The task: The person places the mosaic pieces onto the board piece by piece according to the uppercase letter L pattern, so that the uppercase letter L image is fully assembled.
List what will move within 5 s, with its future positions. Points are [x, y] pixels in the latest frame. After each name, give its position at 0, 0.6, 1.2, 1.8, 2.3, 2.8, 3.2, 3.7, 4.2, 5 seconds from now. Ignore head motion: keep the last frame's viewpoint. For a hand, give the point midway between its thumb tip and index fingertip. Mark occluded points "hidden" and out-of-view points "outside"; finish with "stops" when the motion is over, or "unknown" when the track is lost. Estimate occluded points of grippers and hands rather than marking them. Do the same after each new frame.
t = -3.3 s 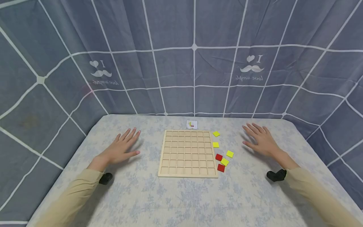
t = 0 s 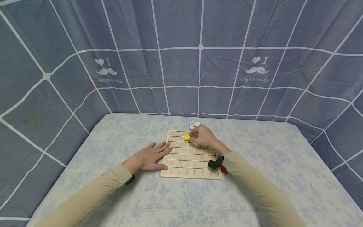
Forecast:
yellow square mosaic tile: [219, 146] [219, 146] [219, 146] [219, 146] [219, 146] [219, 146] [220, 145] [213, 139] [194, 139] [184, 144]
right hand: [187, 138] [184, 139] [185, 138] [204, 133] [217, 143] [220, 148] [220, 148] [212, 141] [194, 140] [184, 145]

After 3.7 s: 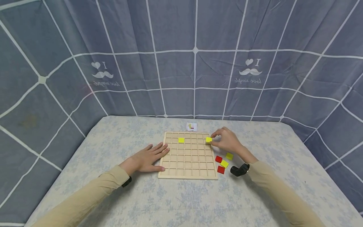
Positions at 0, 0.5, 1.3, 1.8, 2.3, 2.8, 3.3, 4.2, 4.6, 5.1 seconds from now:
yellow square mosaic tile: [209, 139] [190, 140] [181, 145] stops
right hand: [209, 141] [190, 141] [181, 146] [180, 146] [191, 141] [208, 140] [223, 147] [230, 159] [230, 158] [226, 153]

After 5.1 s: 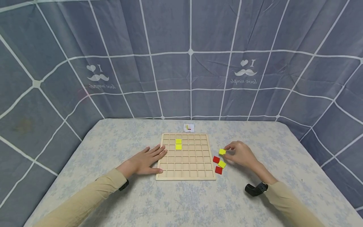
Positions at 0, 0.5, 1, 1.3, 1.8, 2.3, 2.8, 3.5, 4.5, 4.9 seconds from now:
yellow square mosaic tile: [222, 151] [207, 150] [189, 150] [182, 151] [178, 152] stops
right hand: [223, 154] [206, 152] [188, 152] [181, 153] [178, 153] [178, 153] [183, 149] [208, 146] [221, 165] [223, 165]

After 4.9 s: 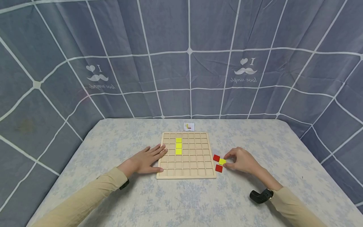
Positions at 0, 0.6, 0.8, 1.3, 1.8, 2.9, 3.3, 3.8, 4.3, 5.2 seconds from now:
yellow square mosaic tile: [222, 161] [223, 161] [224, 159] [214, 153] [195, 153] [179, 157] stops
right hand: [223, 163] [224, 163] [225, 161] [215, 155] [196, 155] [179, 159] [178, 159] [189, 153] [206, 152] [220, 170]

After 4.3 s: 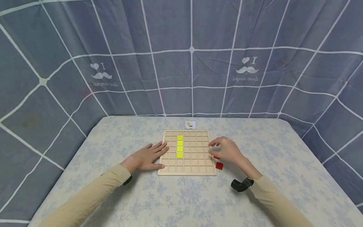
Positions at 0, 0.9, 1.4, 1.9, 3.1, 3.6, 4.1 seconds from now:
red square mosaic tile: [219, 166] [219, 165] [219, 165] [219, 159] [188, 153] stops
right hand: [207, 150] [221, 168] [221, 168] [220, 162] [189, 154] stops

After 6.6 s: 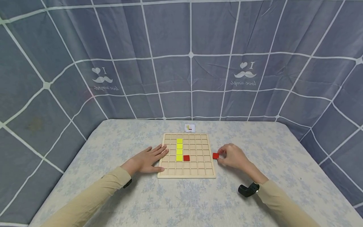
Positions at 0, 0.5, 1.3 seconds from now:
red square mosaic tile: [216, 156] [207, 152] [194, 157]
right hand: [217, 157] [208, 154] [195, 158]

